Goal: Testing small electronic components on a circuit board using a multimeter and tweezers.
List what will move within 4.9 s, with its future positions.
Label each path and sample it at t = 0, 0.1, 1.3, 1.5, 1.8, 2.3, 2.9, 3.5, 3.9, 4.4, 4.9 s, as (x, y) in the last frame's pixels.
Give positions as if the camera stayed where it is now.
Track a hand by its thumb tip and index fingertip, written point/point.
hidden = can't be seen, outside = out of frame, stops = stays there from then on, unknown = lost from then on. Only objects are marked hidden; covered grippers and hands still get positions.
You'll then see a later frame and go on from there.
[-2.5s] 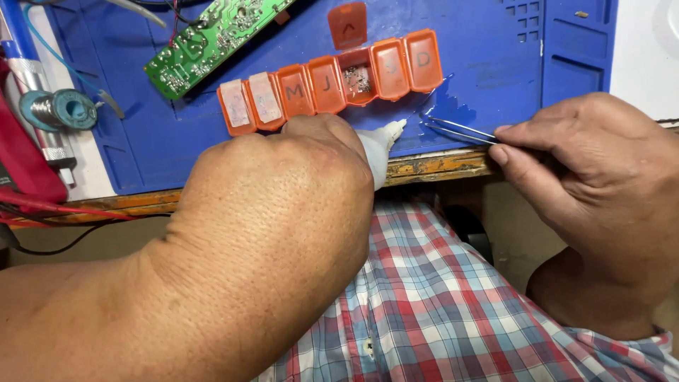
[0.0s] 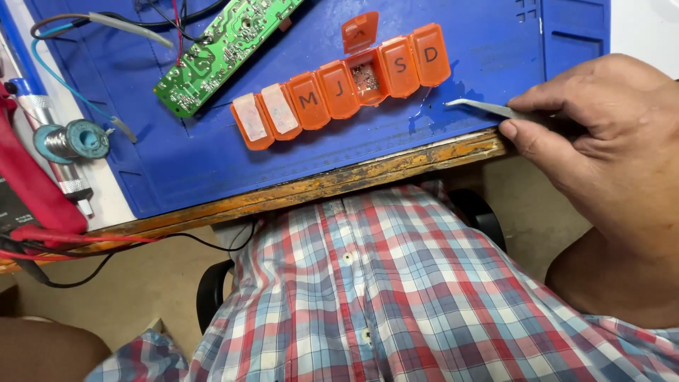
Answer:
curved metal tweezers: (511, 114) (512, 120) (543, 147) (539, 146) (528, 152) (425, 209) (373, 253) (361, 268) (362, 272) (365, 263) (378, 256)
white paper tissue: hidden (137, 257) (417, 120) (401, 130) (391, 142) (370, 208) (315, 262) (323, 280) (291, 286) (312, 287) (282, 273)
right hand: (507, 118)/(515, 101) (507, 125)/(520, 108) (521, 147)/(547, 130) (520, 147)/(545, 133) (507, 160)/(529, 139) (414, 218)/(422, 203) (378, 267)/(380, 258) (356, 276)/(363, 266) (355, 271)/(357, 263) (365, 272)/(364, 253) (378, 266)/(376, 255)

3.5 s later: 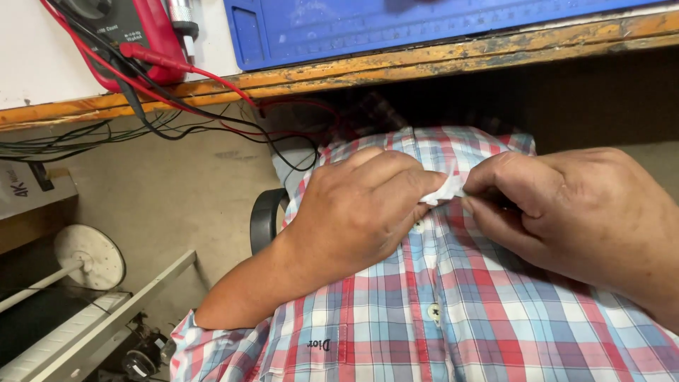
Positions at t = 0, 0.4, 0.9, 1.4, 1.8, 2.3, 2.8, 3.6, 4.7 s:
curved metal tweezers: (480, 194) (493, 190) (485, 190) (492, 193) (482, 209) (472, 197) (557, 164) outside outside
white paper tissue: (443, 189) (409, 183) (437, 188) (399, 168) (430, 207) (427, 174) (381, 136) (326, 18) outside
left hand: (419, 186)/(434, 181) (408, 197)/(413, 163) (427, 199)/(440, 195) (385, 182)/(398, 152) (432, 209)/(448, 198) (403, 173)/(401, 167) (371, 141)/(364, 124) (333, 30)/(328, 14) (396, 40)/outside
right hand: (470, 204)/(483, 192) (481, 189)/(490, 177) (482, 202)/(486, 178) (492, 203)/(488, 193) (479, 211)/(469, 210) (475, 204)/(476, 222) (555, 173)/(543, 169) outside outside

